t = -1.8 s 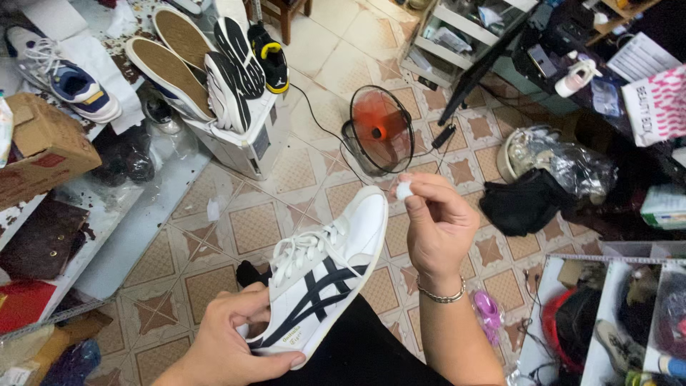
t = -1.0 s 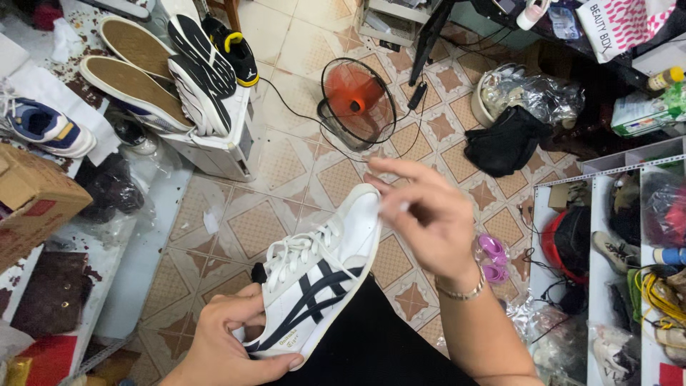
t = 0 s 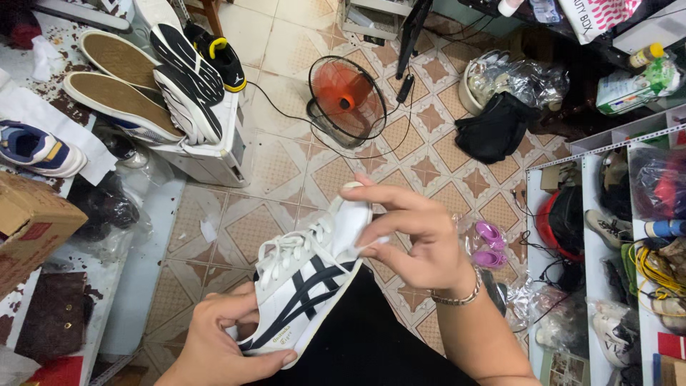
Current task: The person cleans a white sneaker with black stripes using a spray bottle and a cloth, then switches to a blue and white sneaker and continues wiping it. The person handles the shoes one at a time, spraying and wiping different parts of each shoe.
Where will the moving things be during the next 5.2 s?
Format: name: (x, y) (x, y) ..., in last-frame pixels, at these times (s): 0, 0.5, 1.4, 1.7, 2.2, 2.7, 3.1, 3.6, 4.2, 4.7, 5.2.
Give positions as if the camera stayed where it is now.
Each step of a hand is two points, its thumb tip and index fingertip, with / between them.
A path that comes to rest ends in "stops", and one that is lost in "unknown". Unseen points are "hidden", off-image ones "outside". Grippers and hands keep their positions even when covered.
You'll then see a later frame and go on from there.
white sneaker with black stripes: (309, 279) (311, 271) (322, 254) (286, 254) (273, 271) (282, 285) (287, 287) (302, 292) (298, 292) (294, 291) (273, 282)
small white cleaning wad: (364, 247) (365, 220) (389, 171) (339, 214) (329, 280) (284, 261) (298, 261) (284, 256) (291, 251) (289, 281) (305, 290)
left hand: (289, 353)/(293, 295) (293, 346)/(289, 299) (272, 312)/(285, 298) (267, 283)/(263, 264) (255, 279)/(266, 246) (263, 297)/(285, 246) (279, 306)/(295, 261) (304, 306)/(308, 257) (279, 313)/(304, 259) (280, 272)/(289, 277) (271, 251)/(263, 248)
right hand: (380, 204)/(375, 206) (365, 215)/(362, 214) (390, 170)/(380, 169) (339, 216)/(333, 213) (322, 277)/(331, 268) (292, 255)/(284, 254) (307, 262)/(301, 258) (292, 249)/(285, 243) (290, 250)/(286, 246) (305, 274)/(297, 277) (311, 290)/(305, 290)

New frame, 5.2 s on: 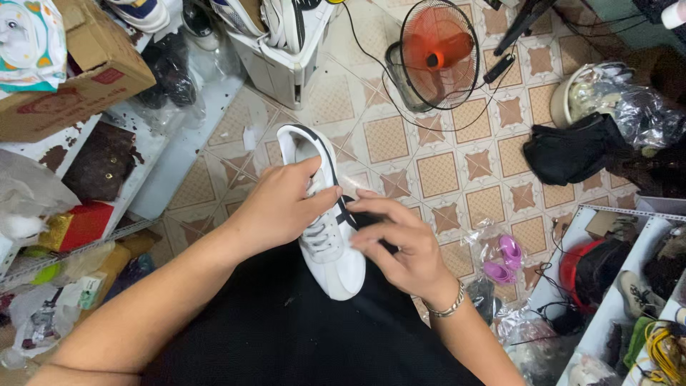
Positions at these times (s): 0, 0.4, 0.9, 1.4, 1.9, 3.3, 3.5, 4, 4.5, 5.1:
white sneaker with black stripes: (326, 220) (319, 221) (321, 223) (323, 225) (345, 208) (420, 184) (417, 185) (425, 184) (445, 186) (430, 187)
small white cleaning wad: (353, 241) (350, 281) (357, 261) (368, 257) (391, 251) (490, 150) (465, 172) (483, 155) (498, 143) (471, 162)
left hand: (337, 190)/(328, 184) (332, 192)/(325, 182) (325, 191)/(317, 189) (324, 194)/(326, 195) (345, 177)/(349, 176) (419, 160)/(419, 168) (414, 161)/(416, 170) (425, 162)/(426, 166) (445, 195)/(432, 180) (433, 198)/(424, 180)
right hand: (358, 243)/(354, 241) (357, 275)/(354, 274) (361, 258)/(361, 259) (370, 252)/(370, 256) (393, 251)/(396, 249) (490, 143)/(485, 140) (475, 169)/(473, 166) (486, 147)/(484, 148) (491, 139)/(494, 136) (478, 156)/(481, 154)

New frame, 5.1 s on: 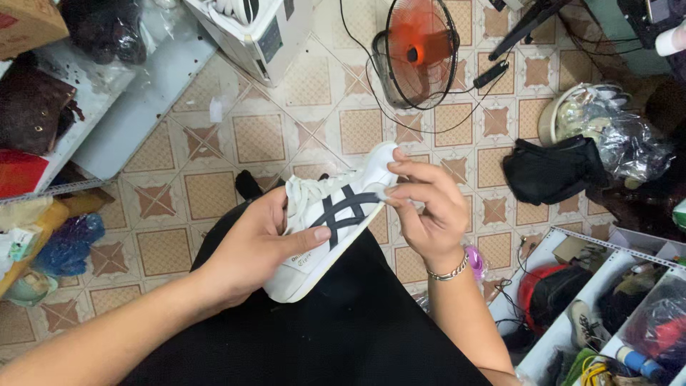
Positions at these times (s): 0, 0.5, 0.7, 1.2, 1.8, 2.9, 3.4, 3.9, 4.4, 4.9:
white sneaker with black stripes: (330, 219) (328, 216) (324, 216) (324, 217) (324, 204) (318, 215) (320, 216) (311, 223) (313, 212) (319, 218)
small white cleaning wad: (384, 195) (376, 206) (353, 231) (361, 216) (348, 217) (318, 274) (332, 250) (334, 239) (356, 203) (425, 164)
left hand: (328, 233)/(329, 208) (326, 227)/(326, 205) (326, 224)/(325, 201) (326, 222)/(325, 196) (323, 212)/(318, 189) (323, 211)/(329, 201) (322, 211)/(326, 204) (314, 212)/(319, 209) (311, 256)/(309, 216) (359, 148)/(364, 153)
right hand: (393, 189)/(394, 188) (381, 197)/(375, 201) (363, 225)/(360, 229) (368, 209)/(360, 211) (355, 214)/(347, 214) (316, 276)/(322, 275) (330, 244)/(328, 244) (332, 235)/(332, 237) (361, 204)/(352, 200) (432, 166)/(426, 161)

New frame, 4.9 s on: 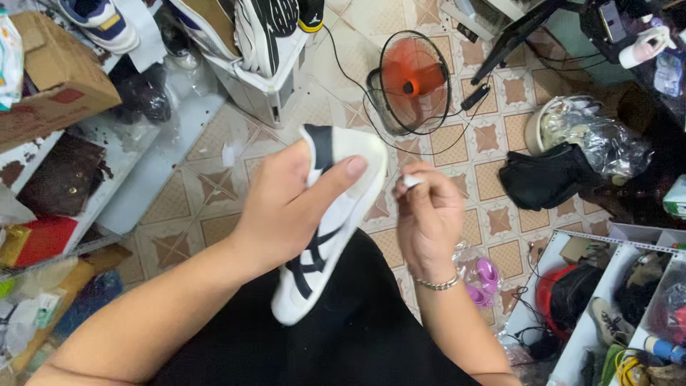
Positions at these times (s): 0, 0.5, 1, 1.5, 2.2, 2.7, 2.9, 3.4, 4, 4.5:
white sneaker with black stripes: (330, 227) (307, 275) (296, 289) (292, 286) (293, 275) (299, 233) (302, 233) (305, 238) (297, 232) (292, 237)
small white cleaning wad: (412, 181) (357, 234) (328, 280) (318, 272) (315, 304) (336, 263) (329, 266) (329, 266) (343, 243) (338, 258)
left hand: (355, 169)/(360, 174) (352, 220)/(357, 217) (334, 237)/(340, 233) (313, 259)/(324, 238) (314, 251)/(320, 233) (303, 198)/(306, 185) (304, 199)/(308, 186) (304, 202)/(306, 193) (311, 219)/(288, 214) (308, 226)/(271, 222)
right hand: (418, 182)/(413, 178) (368, 233)/(362, 228) (329, 281)/(332, 278) (323, 265)/(326, 265) (321, 301)/(322, 300) (337, 257)/(338, 258) (334, 261)/(337, 263) (328, 258)/(330, 259) (345, 240)/(346, 239) (339, 256)/(335, 253)

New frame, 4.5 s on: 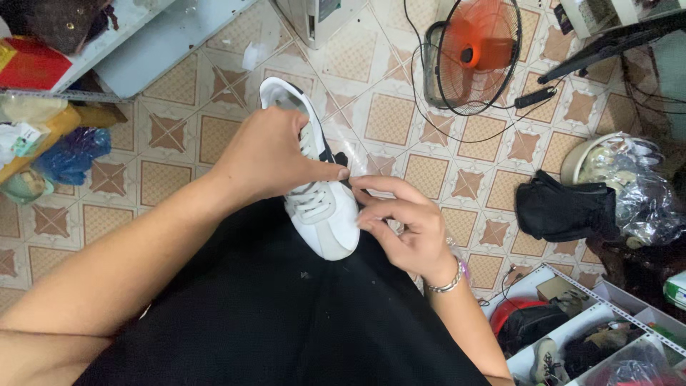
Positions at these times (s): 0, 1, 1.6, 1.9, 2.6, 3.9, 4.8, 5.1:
white sneaker with black stripes: (316, 182) (301, 178) (282, 127) (224, 125) (224, 53) outside (163, 27) (202, 2)
small white cleaning wad: (360, 222) (402, 192) (392, 160) (355, 136) hidden hidden hidden hidden
small clear spray bottle: hidden hidden hidden hidden outside outside (306, 96) (343, 81)
left hand: (337, 176)/(297, 158) (288, 168)/(284, 164) (236, 141)/(264, 133) (191, 133)/(211, 124) (196, 79)/(195, 59) (146, 12)/outside (197, 97)/(196, 93) (240, 77)/(243, 58)
right hand: (362, 219)/(359, 216) (403, 191)/(401, 187) (398, 163)/(394, 159) (359, 138)/(364, 129) outside outside (292, 112)/(331, 7) (323, 91)/outside

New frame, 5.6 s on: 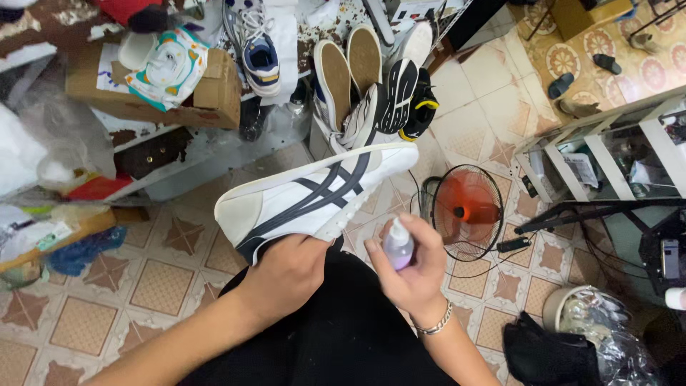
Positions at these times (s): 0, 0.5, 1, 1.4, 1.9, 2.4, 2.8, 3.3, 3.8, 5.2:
white sneaker with black stripes: (311, 198) (322, 197) (332, 197) (343, 191) (347, 192) (344, 198) (348, 196) (354, 198) (359, 195) (349, 202)
small clear spray bottle: (398, 244) (428, 216) (439, 213) (407, 221) (448, 203) (444, 200) (439, 209) (461, 206) (471, 211) (407, 223)
left hand: (323, 249)/(339, 231) (328, 256)/(348, 232) (347, 244)/(351, 230) (349, 234)/(344, 232) (344, 234)/(347, 223) (332, 240)/(338, 223) (324, 233)/(334, 220) (318, 232)/(329, 221) (323, 223)/(338, 211) (300, 205)/(333, 195)
right hand: (371, 243)/(403, 215) (410, 205)/(438, 192) (420, 208)/(454, 190) (395, 217)/(408, 194) (429, 196)/(460, 180) (427, 199)/(455, 171) (418, 210)/(502, 149) (440, 198)/(468, 179) (444, 207)/(518, 169) (396, 221)/(410, 198)

